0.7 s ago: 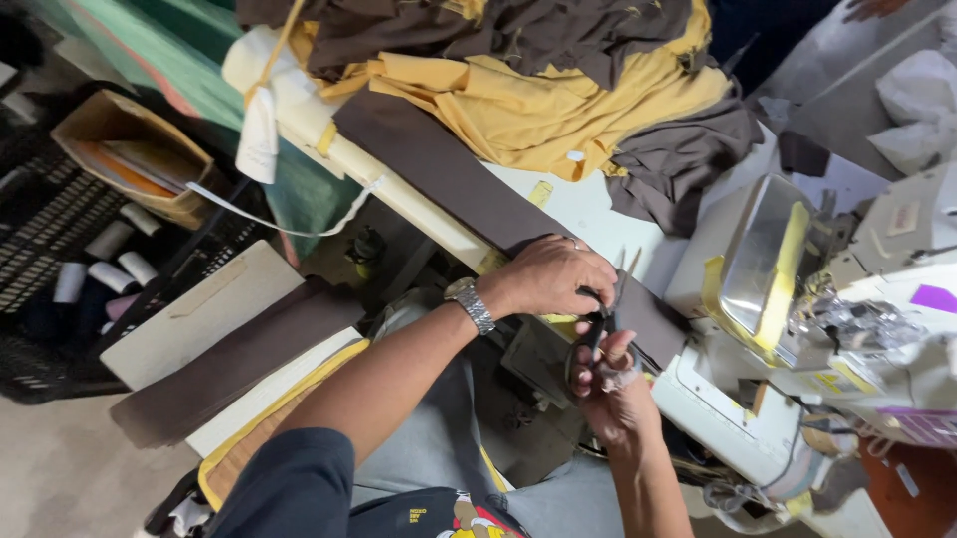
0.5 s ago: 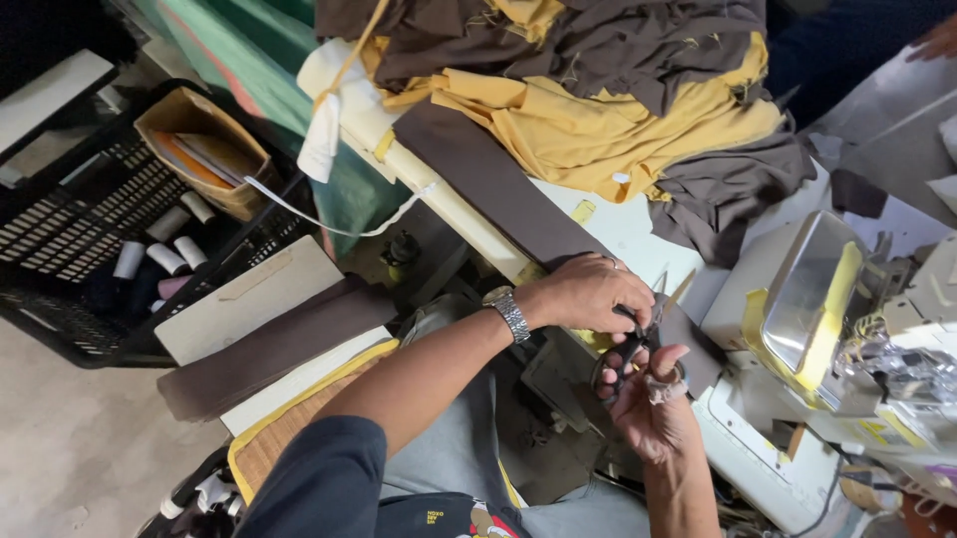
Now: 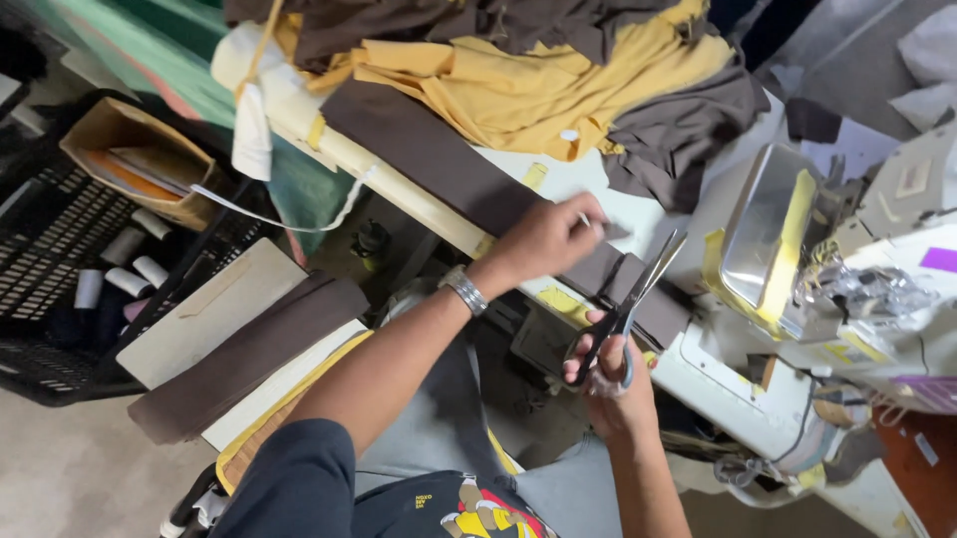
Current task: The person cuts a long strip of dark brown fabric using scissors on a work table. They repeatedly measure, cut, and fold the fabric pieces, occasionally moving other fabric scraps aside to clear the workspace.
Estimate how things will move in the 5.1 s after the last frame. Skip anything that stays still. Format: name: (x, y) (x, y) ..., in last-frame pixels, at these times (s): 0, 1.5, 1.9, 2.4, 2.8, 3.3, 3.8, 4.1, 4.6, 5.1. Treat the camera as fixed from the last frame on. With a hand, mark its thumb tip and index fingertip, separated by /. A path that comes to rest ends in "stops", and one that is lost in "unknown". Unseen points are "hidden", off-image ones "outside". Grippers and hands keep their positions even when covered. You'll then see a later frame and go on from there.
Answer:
black-handled scissors: (630, 306) (673, 357) (641, 373) (613, 349) (607, 348) (617, 299) (622, 295) (627, 283) (632, 277) (634, 274)
long dark brown fabric strip: (446, 170) (517, 165) (517, 165) (517, 165) (515, 165) (509, 161) stops
left hand: (591, 224)/(595, 225) (598, 380)/(599, 373) (607, 311)/(602, 309) (604, 274)/(616, 262) (613, 263)/(622, 261) (618, 266)/(617, 262) (617, 259)/(616, 261) (619, 259)/(615, 263) (618, 262)/(616, 263) (617, 267)/(621, 265)
right hand: (620, 338)/(588, 319) (656, 414)/(624, 352) (615, 427)/(599, 381) (612, 398)/(577, 373) (597, 396)/(572, 372) (609, 324)/(582, 315) (614, 332)/(585, 322) (621, 310)/(582, 314) (629, 307)/(589, 316) (642, 303)/(597, 300)

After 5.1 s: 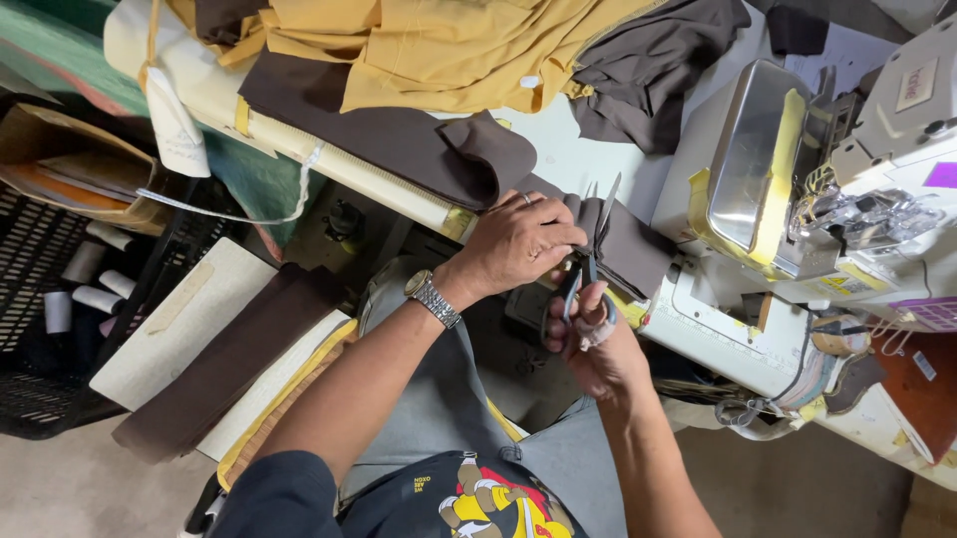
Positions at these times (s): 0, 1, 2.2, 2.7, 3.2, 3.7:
black-handled scissors: (589, 251) (585, 259) hidden hidden (592, 480) (675, 511)
small folded dark brown fabric pieces: (634, 251) (634, 251) (634, 251) (661, 324) (687, 397) (716, 390)
left hand: (569, 247)/(573, 244) (585, 215)/(581, 218) (582, 200)/(573, 210) (593, 264)/(615, 235) (639, 396)/(639, 381) (710, 393)/(696, 411)
right hand: (598, 284)/(556, 281) (580, 311)/(551, 295) unknown

